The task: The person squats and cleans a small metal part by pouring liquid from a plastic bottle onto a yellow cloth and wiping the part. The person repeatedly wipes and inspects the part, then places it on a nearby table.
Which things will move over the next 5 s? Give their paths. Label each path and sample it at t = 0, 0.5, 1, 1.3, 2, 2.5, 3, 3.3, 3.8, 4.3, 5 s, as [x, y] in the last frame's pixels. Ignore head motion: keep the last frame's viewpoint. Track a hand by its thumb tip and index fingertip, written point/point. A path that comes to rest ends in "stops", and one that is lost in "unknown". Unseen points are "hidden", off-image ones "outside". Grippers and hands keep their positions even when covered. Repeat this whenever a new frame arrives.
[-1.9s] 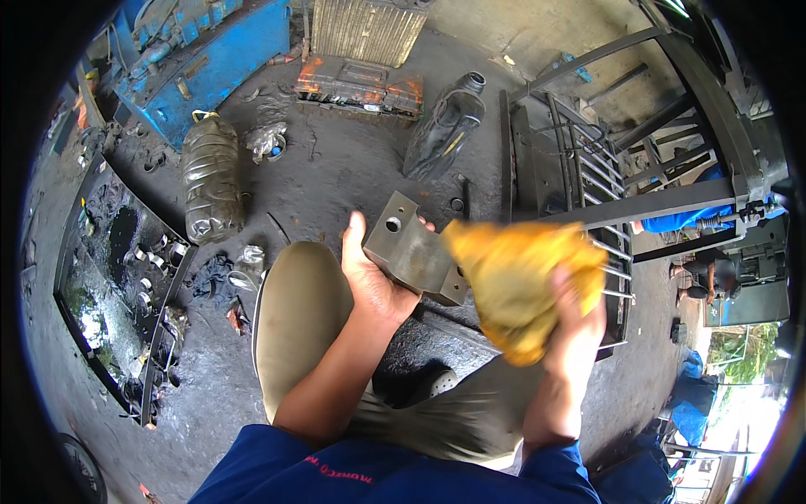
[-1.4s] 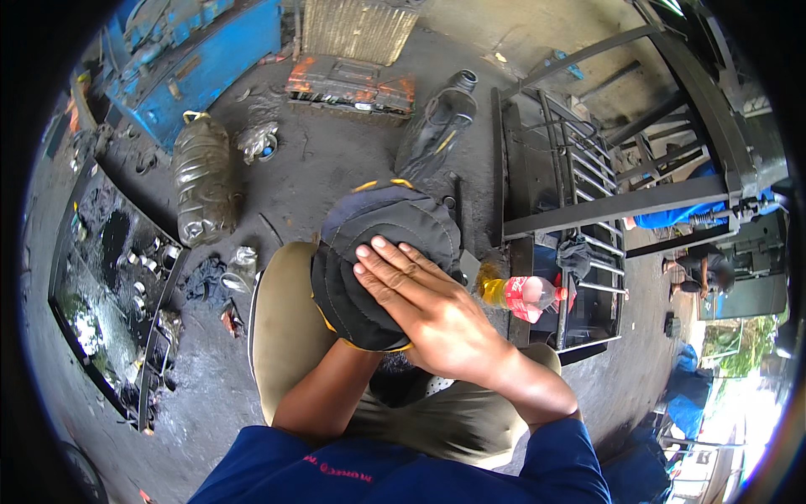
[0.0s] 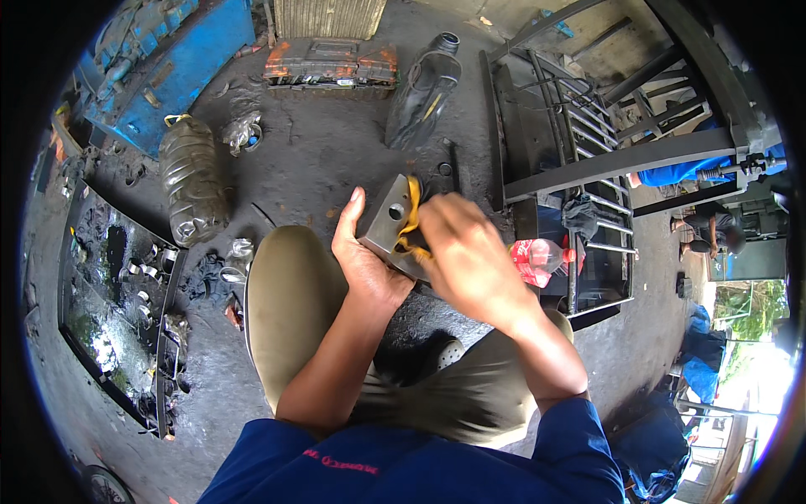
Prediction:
steel block with drilled holes and curved groove: [394, 228] [393, 219] [405, 228] [398, 238] [650, 329] hidden hidden hidden hidden [737, 437] [750, 371]
yellow and black cloth: [416, 220] [388, 288] [415, 301] [414, 307] hidden hidden hidden hidden hidden hidden [762, 352]
left hand: [347, 192]/[406, 184] [355, 195]/[405, 195] [373, 208]/[422, 215] [367, 220]/[416, 223] unknown
right hand: [421, 262]/[425, 241] [411, 289]/[413, 270] [426, 309]/[425, 281] [430, 321]/[415, 293] unknown

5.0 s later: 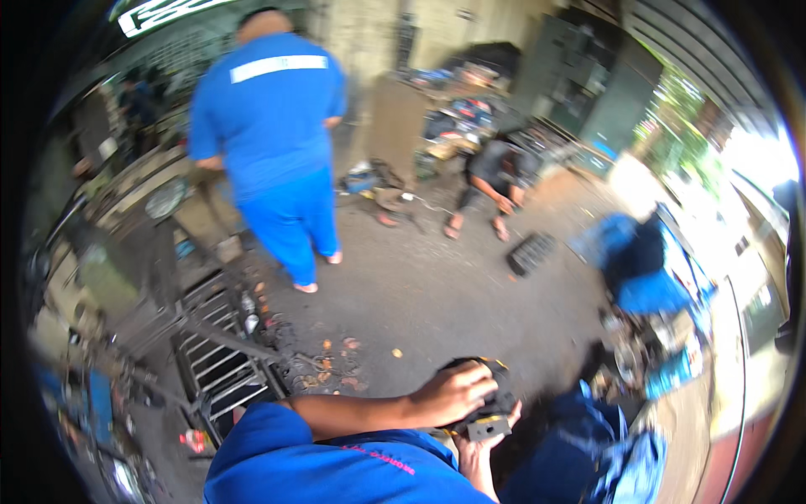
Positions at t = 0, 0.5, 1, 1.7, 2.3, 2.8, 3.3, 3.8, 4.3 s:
steel block with drilled holes and curved groove: [485, 425] [510, 316] [523, 267] [478, 177] [431, 149] [397, 131] [374, 118] [347, 110] [366, 110]
yellow and black cloth: [479, 384] [485, 297] [514, 245] [468, 163] [425, 124] [385, 130] [363, 111] [368, 100] [370, 110]
left hand: [478, 403]/[493, 388] [495, 319]/[496, 305] [514, 258]/[513, 252] [465, 169]/[467, 164] [428, 133]/[425, 125] [387, 136]/[383, 127] [365, 116]/[362, 111] [373, 99]/[362, 101] [360, 103]/[357, 110]
right hand: [521, 405]/[492, 385] [521, 291]/[494, 282] [529, 243]/[505, 238] [482, 161]/[459, 157] [433, 130]/[415, 133] [394, 117]/[374, 122] [365, 108]/[350, 109] [363, 103]/[346, 105] [369, 100]/[351, 102]

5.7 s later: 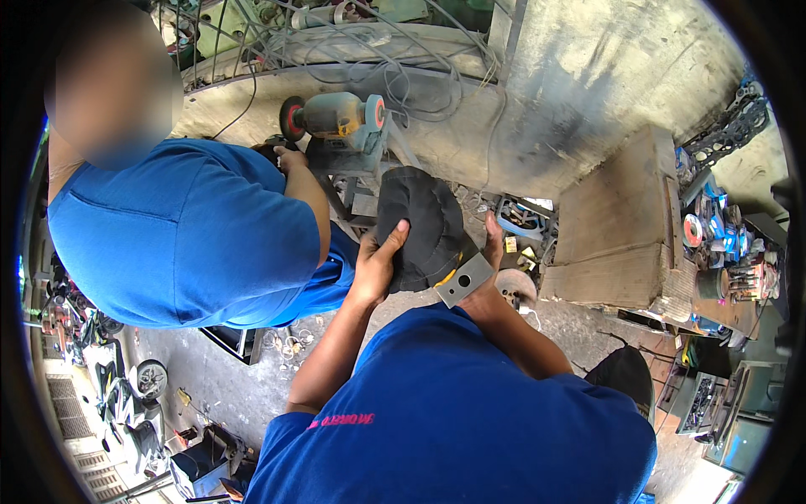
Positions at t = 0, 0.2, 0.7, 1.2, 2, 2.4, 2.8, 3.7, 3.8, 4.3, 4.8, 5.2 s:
steel block with drilled holes and curved groove: [463, 275] [444, 252] [469, 238] [474, 235] [453, 233] [410, 242] [412, 252] [406, 243] [414, 250] [436, 245] [419, 242] [435, 251]
yellow and black cloth: [421, 227] [382, 210] [357, 262] [351, 269] [392, 261] [404, 269] [409, 268] [384, 248] [390, 250] [405, 250] [397, 264] [403, 253]
left hand: [397, 224]/[409, 218] [378, 218]/[400, 212] [340, 255]/[392, 243] [338, 255]/[381, 233] [370, 232]/[392, 218] [377, 214]/[424, 202] [343, 229]/[436, 216] [340, 230]/[412, 207] [357, 230]/[420, 212] [387, 216]/[420, 222] [361, 216]/[412, 214] [401, 215]/[419, 230]
right hand: [495, 213]/[436, 200] [495, 211]/[425, 193] [526, 196]/[455, 163] [528, 192]/[459, 159] [521, 199]/[450, 170] [380, 264]/[403, 183] [464, 233]/[448, 228] [437, 260]/[430, 255] [438, 255]/[429, 254] [449, 249]/[437, 256] [461, 227]/[425, 241] [490, 224]/[423, 218]

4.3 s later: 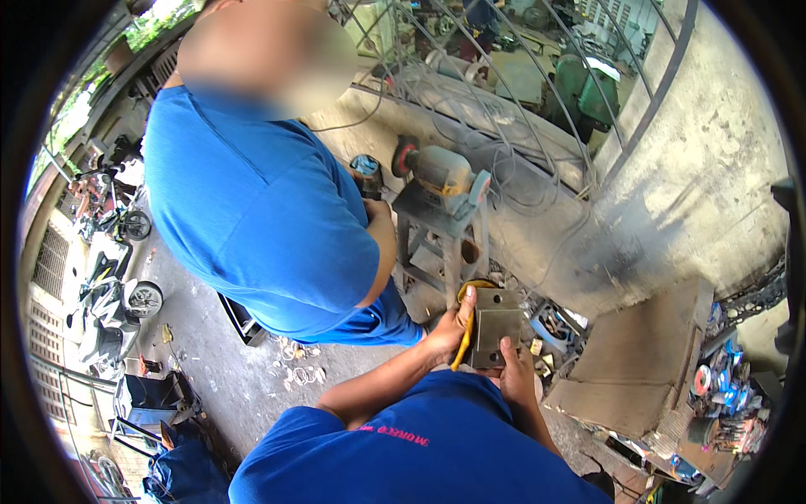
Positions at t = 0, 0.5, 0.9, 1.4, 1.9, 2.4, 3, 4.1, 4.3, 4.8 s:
steel block with drilled holes and curved groove: [496, 328] [486, 321] [496, 333] hidden hidden hidden [508, 366] [498, 357] [503, 366] [521, 363]
yellow and black cloth: [467, 321] [457, 330] [468, 323] [507, 331] [512, 347] [510, 350] [526, 328] [509, 323] [505, 320] [524, 339]
left hand: [469, 287]/[487, 302] [449, 278]/[485, 293] [483, 293]/[487, 309] [529, 389]/[554, 352] [534, 360]/[553, 332] [523, 339]/[534, 316] [523, 348]/[519, 332] [522, 305]/[517, 290] [519, 330]/[521, 309] [528, 360]/[530, 318]
right hand: [507, 336]/[491, 337] [527, 322]/[489, 321] [548, 328]/[497, 301] [542, 337]/[506, 311] [530, 331]/[507, 310] [503, 350]/[494, 329] [541, 335]/[503, 322] [510, 344]/[495, 326] [503, 337]/[489, 324] [541, 340]/[519, 324]

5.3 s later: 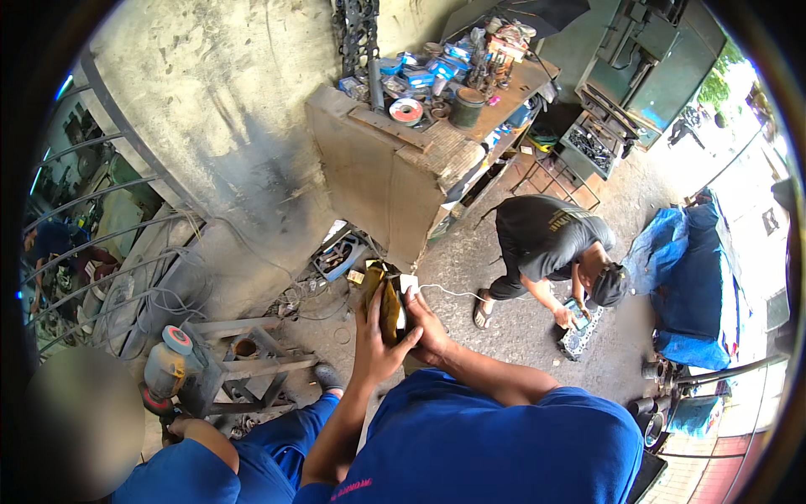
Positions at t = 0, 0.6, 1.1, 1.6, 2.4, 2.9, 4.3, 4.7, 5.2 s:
steel block with drilled holes and curved groove: [405, 302] [449, 203] [442, 146] [440, 130] [438, 141] stops
yellow and black cloth: [384, 304] [438, 224] [441, 162] [421, 128] [410, 108] [366, 112] [286, 328] [287, 303] [291, 248]
left hand: [419, 330]/[377, 285] [450, 229]/[433, 195] [435, 157]/[432, 144] [435, 150]/[418, 116] [417, 115]/[414, 105] [334, 101]/[340, 102] [242, 317]/[278, 264] [231, 319]/[266, 257] [220, 306]/[261, 251]
right hand: [407, 291]/[394, 282] [442, 189]/[433, 180] [520, 161]/[502, 149] [495, 227]/[488, 220] [443, 152]/[437, 163] [454, 142]/[452, 153] [265, 299]/[262, 273] [256, 273]/[257, 254] [257, 275]/[266, 271]

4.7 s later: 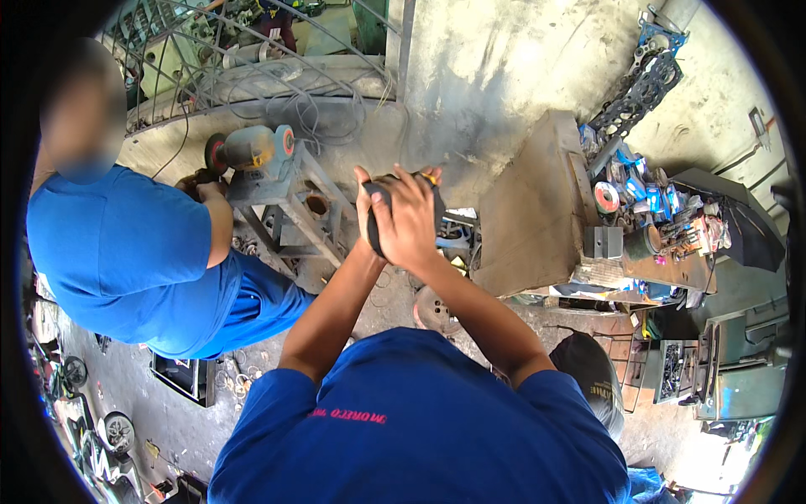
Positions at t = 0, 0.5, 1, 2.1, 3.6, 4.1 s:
yellow and black cloth: [397, 214] [450, 185] [473, 165] [407, 182] [436, 210] [441, 196]
left hand: [351, 174]/[422, 169] [355, 157]/[432, 161] [345, 179]/[445, 186] [361, 170]/[428, 161] [352, 174]/[445, 170] [348, 176]/[403, 178]
right hand: [401, 170]/[415, 161] [407, 171]/[415, 177] [487, 132]/[470, 157] [376, 204]/[384, 178] [401, 202]/[401, 188] [471, 157]/[438, 156]

